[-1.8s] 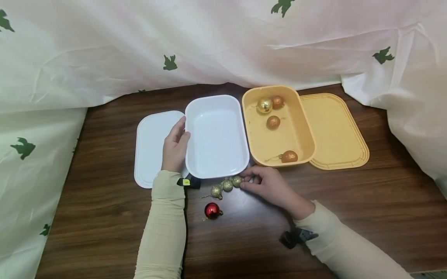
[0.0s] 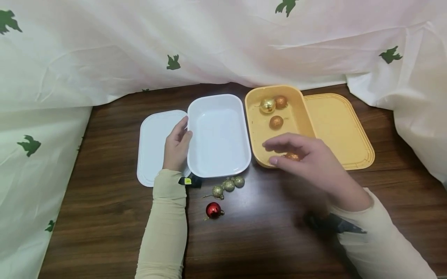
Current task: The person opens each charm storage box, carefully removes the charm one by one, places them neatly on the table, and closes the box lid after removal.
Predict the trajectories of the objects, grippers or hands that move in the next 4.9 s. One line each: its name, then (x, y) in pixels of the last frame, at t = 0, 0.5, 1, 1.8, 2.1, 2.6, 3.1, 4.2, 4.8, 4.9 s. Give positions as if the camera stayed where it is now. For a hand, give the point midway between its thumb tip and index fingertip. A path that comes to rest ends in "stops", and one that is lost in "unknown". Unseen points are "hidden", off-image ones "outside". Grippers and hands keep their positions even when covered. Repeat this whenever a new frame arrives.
left hand: (191, 122) (191, 122) (190, 121) (190, 121) (189, 121) (184, 118) (207, 116) (284, 133) (303, 143) (304, 143)
right hand: (271, 154) (290, 124) (307, 107) (312, 115) stops

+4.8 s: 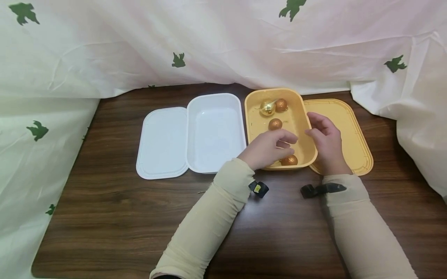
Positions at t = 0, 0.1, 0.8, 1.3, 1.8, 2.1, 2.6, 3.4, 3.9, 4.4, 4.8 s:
orange glitter bauble: (289, 160) (289, 160) (289, 160) (296, 159) (297, 156) (297, 145) (293, 144) (284, 147) (276, 158) (267, 171) (266, 180)
left hand: (300, 146) (301, 147) (303, 151) (307, 158) (306, 152) (307, 140) (301, 139) (290, 147) (281, 160) (273, 171) (272, 184)

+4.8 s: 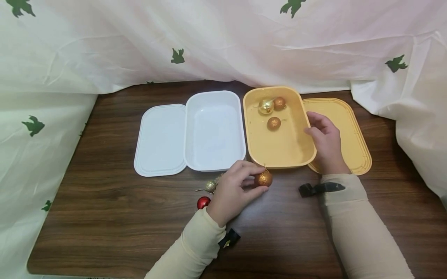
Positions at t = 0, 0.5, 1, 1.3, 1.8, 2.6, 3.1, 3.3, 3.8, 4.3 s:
orange glitter bauble: (264, 179) (260, 184) (257, 184) (257, 185) (261, 184) (259, 182) stops
left hand: (270, 182) (268, 189) (265, 189) (265, 189) (266, 191) (267, 186) (267, 188) (267, 188) (266, 177) (270, 164)

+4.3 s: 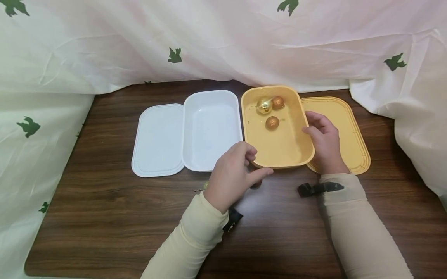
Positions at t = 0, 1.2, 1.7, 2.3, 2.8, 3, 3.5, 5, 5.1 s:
shiny gold bauble: (264, 106) (264, 106) hidden hidden hidden hidden hidden (280, 95) (281, 95)
left hand: (268, 164) (279, 124) (286, 111) (285, 90) (285, 87) (281, 89) (276, 94) (286, 89) (287, 88)

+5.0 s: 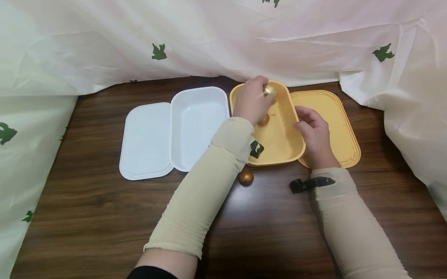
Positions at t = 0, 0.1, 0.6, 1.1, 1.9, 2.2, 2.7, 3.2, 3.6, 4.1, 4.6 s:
shiny gold bauble: (269, 91) (270, 91) (267, 95) (258, 105) (262, 150) (265, 167) (263, 182) stops
left hand: (275, 85) (276, 83) (275, 87) (265, 103) (267, 152) (271, 170) (270, 186) (269, 185) (270, 182) (268, 179) (268, 179)

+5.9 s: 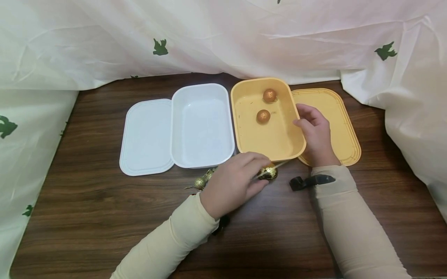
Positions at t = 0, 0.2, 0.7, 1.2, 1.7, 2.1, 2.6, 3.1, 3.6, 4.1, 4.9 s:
orange glitter bauble: (263, 117) (263, 117) (263, 117) (263, 117) (263, 117) (263, 117) (263, 117) (263, 117) (263, 117) (266, 111) (272, 100)
left hand: (274, 173) (271, 159) (269, 129) (269, 108) (269, 95) (271, 89) (275, 86) (276, 89) (277, 101) (272, 114) (287, 100)

